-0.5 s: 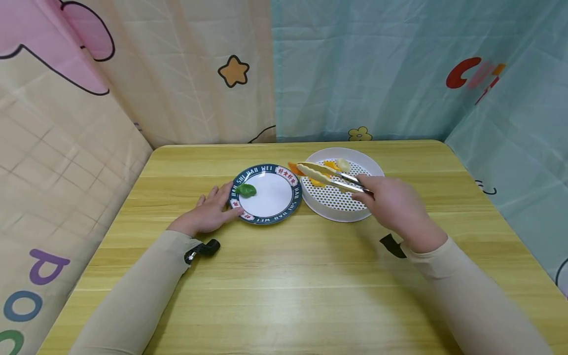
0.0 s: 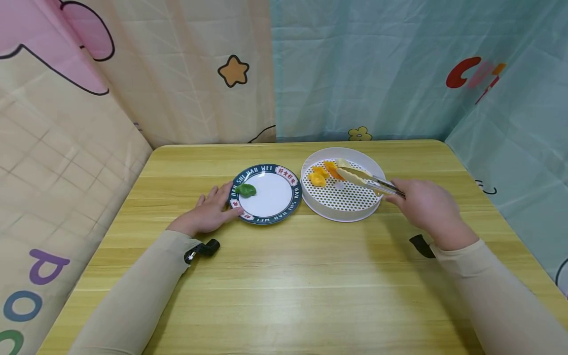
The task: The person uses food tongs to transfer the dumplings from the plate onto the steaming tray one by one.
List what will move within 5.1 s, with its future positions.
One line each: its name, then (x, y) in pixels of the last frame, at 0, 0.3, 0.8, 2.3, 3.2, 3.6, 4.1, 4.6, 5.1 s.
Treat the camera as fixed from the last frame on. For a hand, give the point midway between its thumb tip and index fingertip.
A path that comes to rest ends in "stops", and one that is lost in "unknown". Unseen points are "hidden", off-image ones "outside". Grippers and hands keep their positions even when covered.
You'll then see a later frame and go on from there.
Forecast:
metal food tongs with cream tips: (371, 181) (373, 184) (373, 185) (310, 189) (276, 192) (271, 194) (271, 195) (274, 195) (278, 194)
right hand: (386, 198) (389, 201) (389, 201) (327, 199) (291, 200) (288, 201) (288, 202) (289, 201) (295, 206)

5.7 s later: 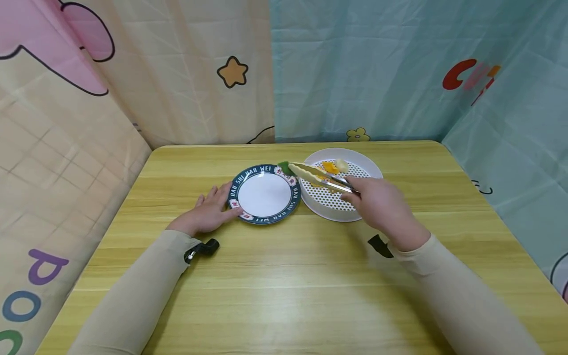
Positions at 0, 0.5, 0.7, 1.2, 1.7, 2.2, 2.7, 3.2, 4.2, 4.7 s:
metal food tongs with cream tips: (325, 179) (377, 181) (378, 183) (380, 185) (379, 185) (358, 179) (308, 197) (298, 209) stops
green dumpling: (285, 169) (341, 169) (345, 173) (347, 179) stops
right hand: (344, 195) (394, 200) (397, 199) (399, 204) (398, 204) (372, 192) (325, 207) (314, 218) (313, 232) (315, 234)

